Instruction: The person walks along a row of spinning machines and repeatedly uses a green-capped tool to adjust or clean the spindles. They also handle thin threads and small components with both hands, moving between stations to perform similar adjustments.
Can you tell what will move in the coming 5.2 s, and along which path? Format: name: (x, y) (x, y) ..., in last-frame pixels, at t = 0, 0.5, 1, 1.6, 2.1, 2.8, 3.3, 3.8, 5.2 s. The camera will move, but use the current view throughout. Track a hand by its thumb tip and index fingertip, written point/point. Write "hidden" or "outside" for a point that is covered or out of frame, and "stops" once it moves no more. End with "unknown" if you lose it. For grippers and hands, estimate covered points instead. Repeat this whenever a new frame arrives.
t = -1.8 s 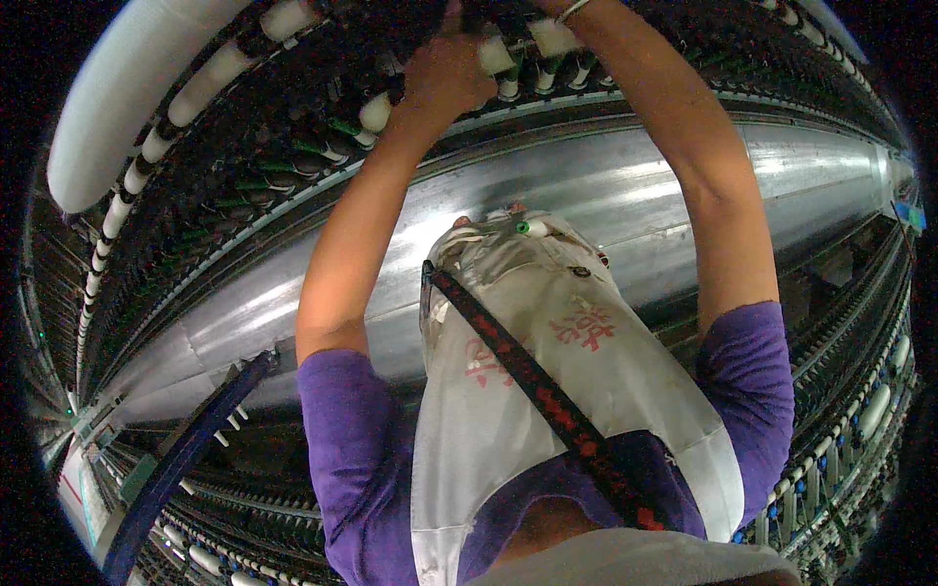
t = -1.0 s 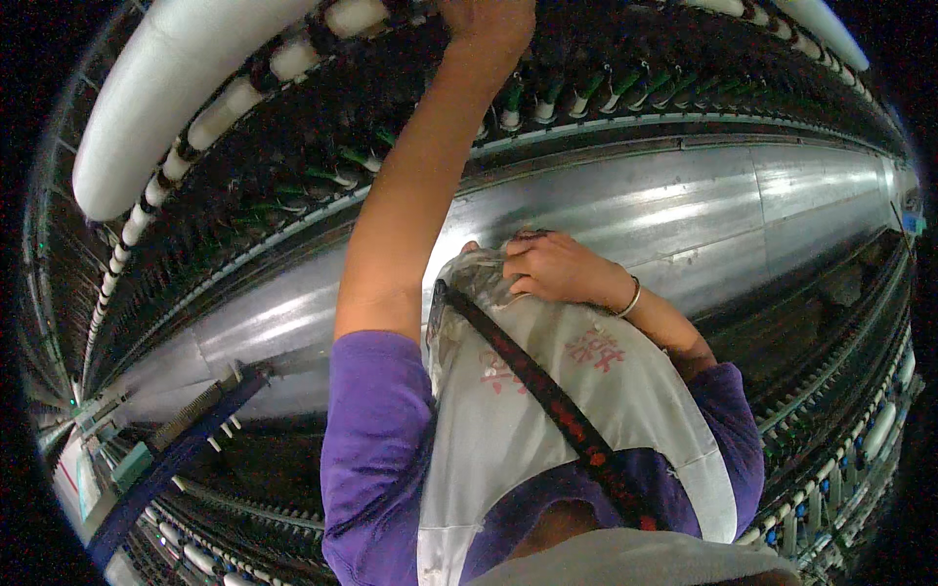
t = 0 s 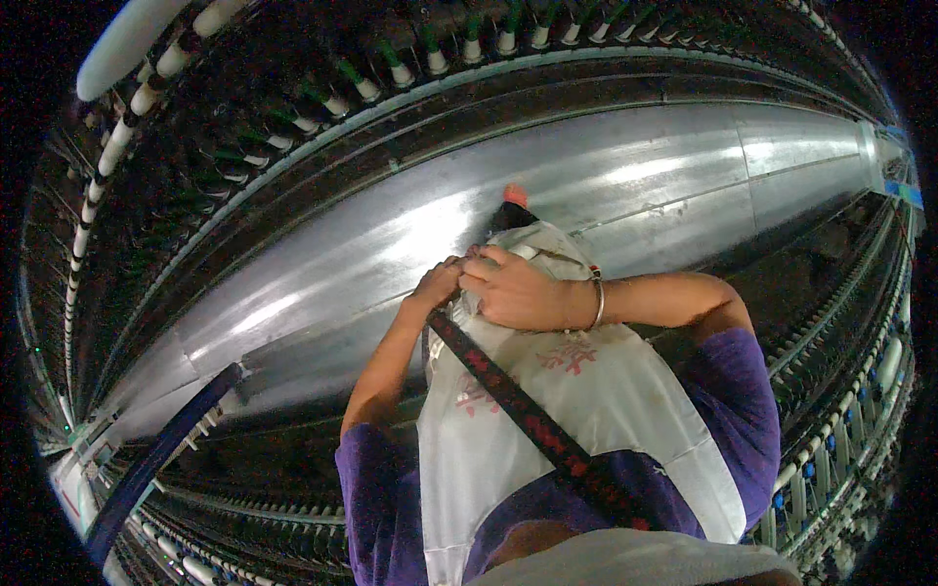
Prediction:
green bobbin with white yarn: (472, 41) (472, 41) (472, 41) (472, 41) (472, 41) (410, 30) (450, 77) (480, 115) (519, 108)
left hand: (459, 282)/(473, 258) (465, 168)/(471, 135) outside (500, 157)/(498, 158) (509, 172)/(514, 152) (312, 36)/(327, 37) (410, 100)/(375, 88) (443, 79)/(438, 93) (504, 99)/(524, 120)
right hand: (497, 305)/(496, 302) outside outside (551, 86)/(538, 81) (545, 225)/(540, 218) (557, 206)/(554, 207) (516, 122)/(502, 105) (497, 121)/(498, 118) (600, 66)/(592, 60)

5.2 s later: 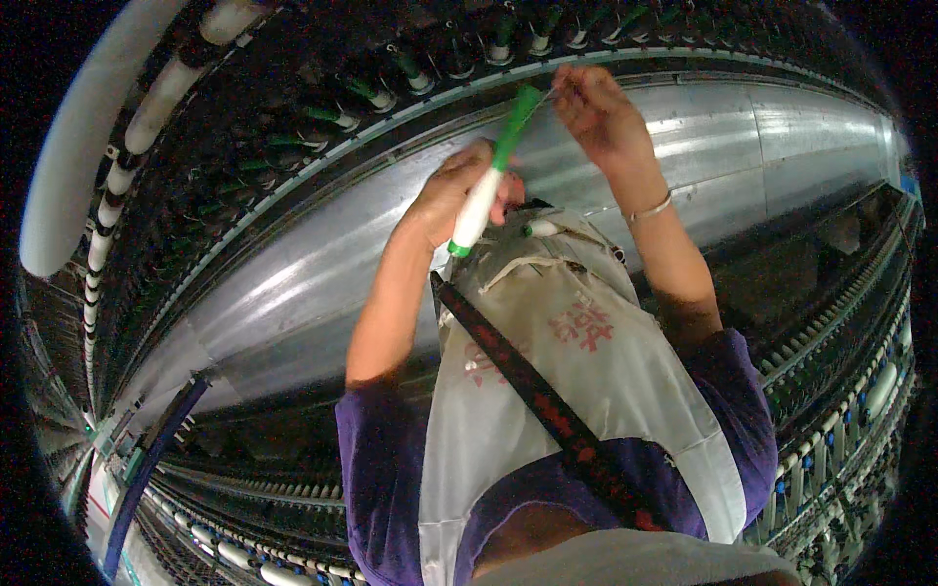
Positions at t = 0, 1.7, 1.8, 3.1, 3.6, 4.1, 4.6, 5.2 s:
green bobbin with white yarn: (492, 173) (435, 176) (435, 176) (408, 200) (400, 196) (478, 184) (408, 218) (458, 222)
left hand: (480, 149)/(504, 166) (456, 152)/(477, 161) (459, 154)/(475, 160) (370, 156)/(392, 150) (375, 155)/(401, 138) (501, 177)/(492, 151) (403, 186)/(416, 173) (461, 218)/(494, 184)
right hand: (597, 90)/(586, 82) (490, 192)/(489, 175) (495, 183)/(495, 163) (518, 170)/(515, 182) (529, 247)/(517, 239) (496, 119)/(496, 110) (522, 128)/(517, 117) (478, 182)/(450, 149)

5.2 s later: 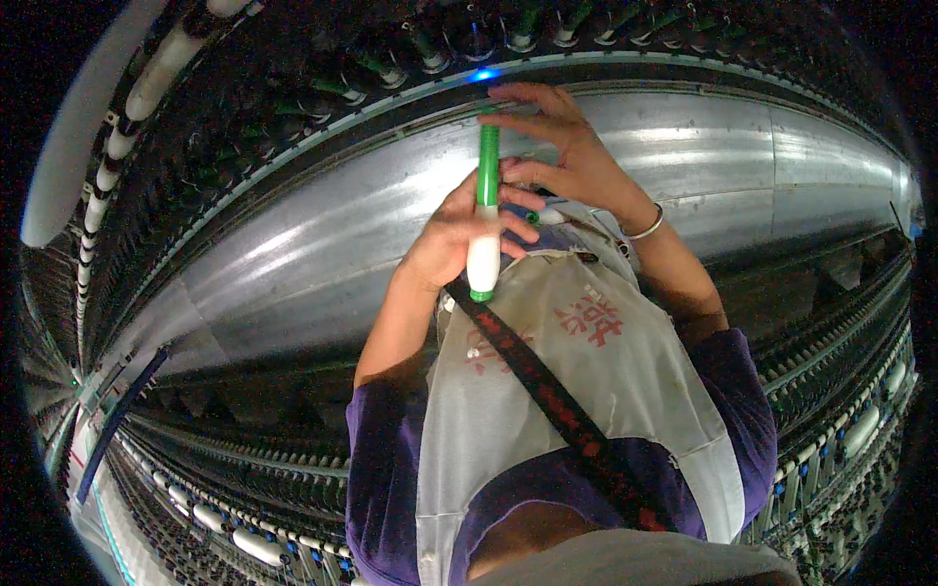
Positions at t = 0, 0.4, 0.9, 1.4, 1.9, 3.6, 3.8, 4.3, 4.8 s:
green bobbin with white yarn: (485, 205) (496, 171) (495, 149) (316, 214) (304, 172) (516, 193) (469, 142) (366, 211) (277, 190)
left hand: (491, 203)/(523, 172) (509, 207)/(526, 173) (494, 170)/(479, 140) (332, 215)/(322, 214) (305, 161)/(307, 162) (529, 199)/(526, 178) (485, 145)/(469, 118) (389, 201)/(385, 180) (272, 172)/(261, 164)
right hand: (510, 169)/(487, 132) (531, 137)/(522, 67) (561, 95)/(558, 94) (571, 129)/(566, 128) (516, 63)/(511, 49) (516, 116)/(517, 111) (534, 168)/(534, 172) (623, 95)/(618, 96) (516, 65)/(506, 53)

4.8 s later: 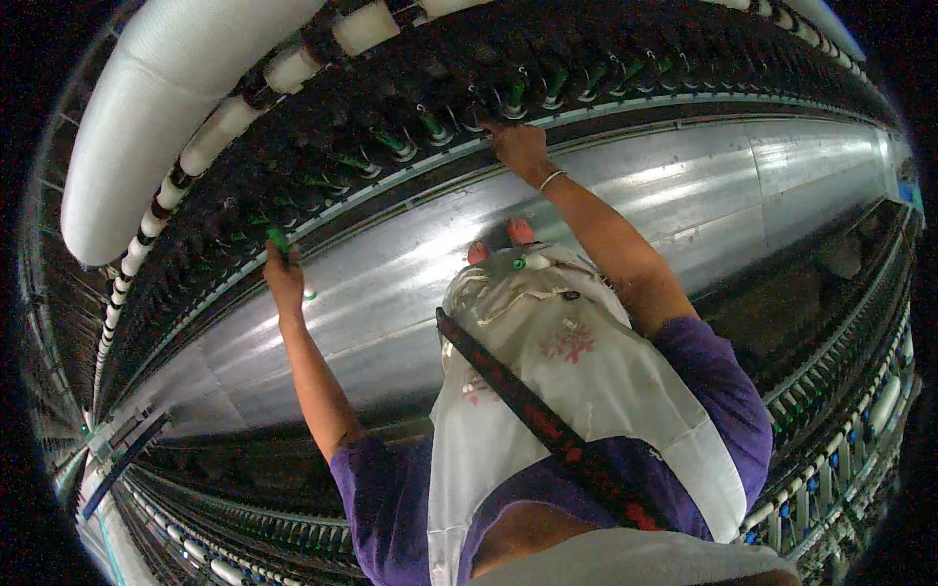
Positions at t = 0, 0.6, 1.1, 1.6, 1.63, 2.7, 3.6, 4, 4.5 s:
green bobbin with white yarn: (292, 264) (326, 242) (319, 240) (457, 104) (453, 101) hidden hidden (469, 114) (469, 114)
white double-ended clearer roller: outside outside outside outside outside hidden (441, 105) outside outside
left hand: (286, 247)/(276, 239) (303, 232)/(302, 233) (303, 232)/(301, 231) (456, 97)/(441, 81) (460, 97)/(444, 80) outside (482, 82)/(469, 48) outside outside
right hand: (493, 136)/(482, 125) (531, 154)/(519, 134) (503, 131)/(491, 121) (584, 135)/(578, 134) (586, 146)/(582, 145) (461, 115)/(453, 118) (441, 13)/(448, 16) (548, 216)/(550, 190) (592, 306)/(586, 309)

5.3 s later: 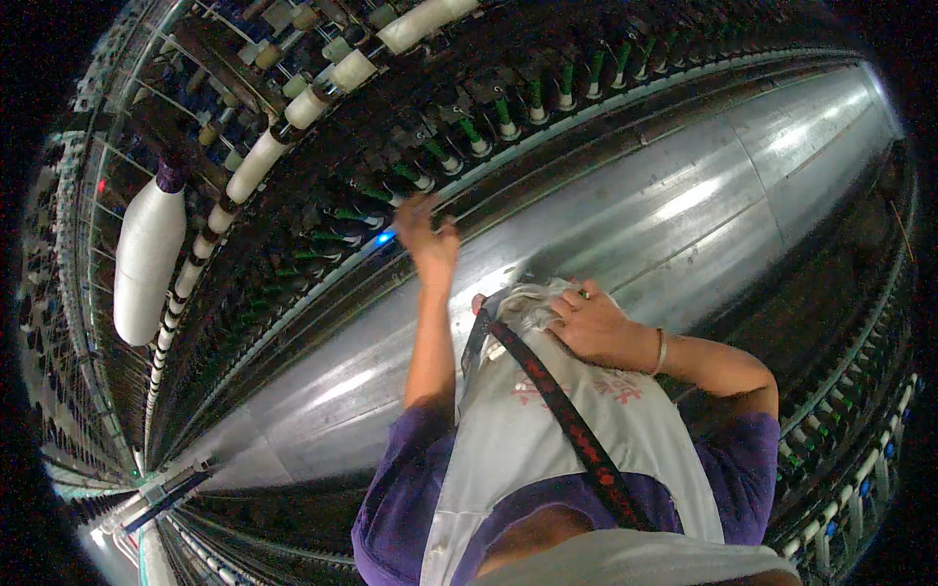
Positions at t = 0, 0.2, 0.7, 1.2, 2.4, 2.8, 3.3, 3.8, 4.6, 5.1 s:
left hand: (448, 221)/(435, 194) (505, 225)/(504, 203) (511, 254)/(510, 234) (416, 194)/(414, 178) (495, 251)/(490, 250) (627, 173)/(622, 173) (713, 146)/(708, 144) (818, 138)/(816, 138) (848, 102)/(845, 100) (841, 82)/(836, 81)
right hand: (559, 332)/(560, 330) (574, 340)/(574, 337) (563, 332)/(566, 336) (403, 85)/(402, 98) (557, 275)/(552, 278) (706, 247)/(704, 242) (838, 179)/(834, 180) (872, 189)/(870, 191) (889, 165)/(888, 168) unknown

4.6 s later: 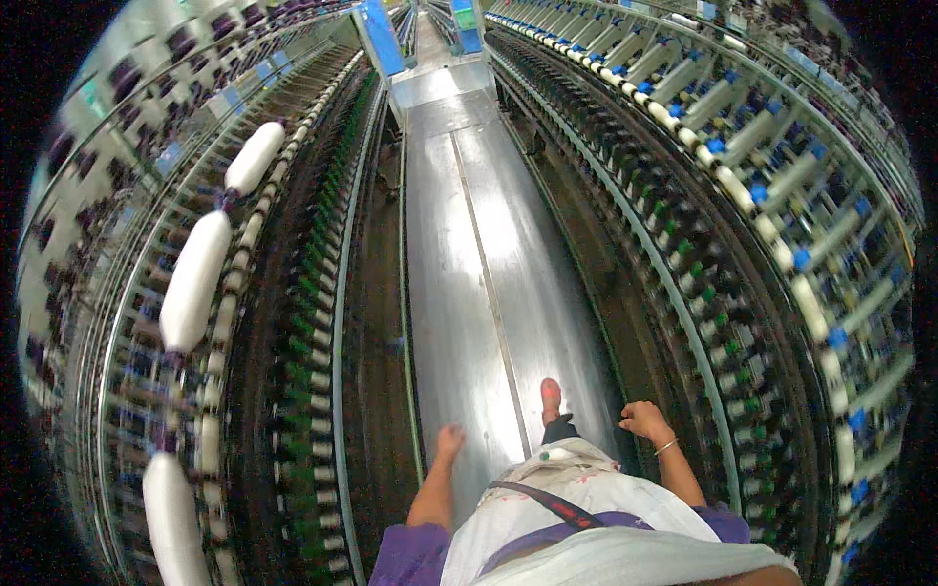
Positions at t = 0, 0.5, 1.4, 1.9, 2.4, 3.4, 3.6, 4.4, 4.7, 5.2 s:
left hand: (466, 432)/(461, 425) (422, 352)/(420, 359) (405, 171)/(406, 175) (402, 116)/(402, 117) (414, 104)/(413, 106) (466, 53)/(467, 53) (476, 47)/(478, 47) (523, 39)/(524, 40) (542, 40)/(543, 41) (586, 42)/(589, 43)
right hand: (620, 425)/(623, 417) (464, 227)/(461, 226) (470, 140)/(471, 142) (474, 115)/(475, 116) (470, 83)/(470, 84) (490, 48)/(489, 49) (501, 56)/(500, 56) (535, 49)/(534, 49) (553, 39)/(553, 39) (565, 22)/(565, 23)

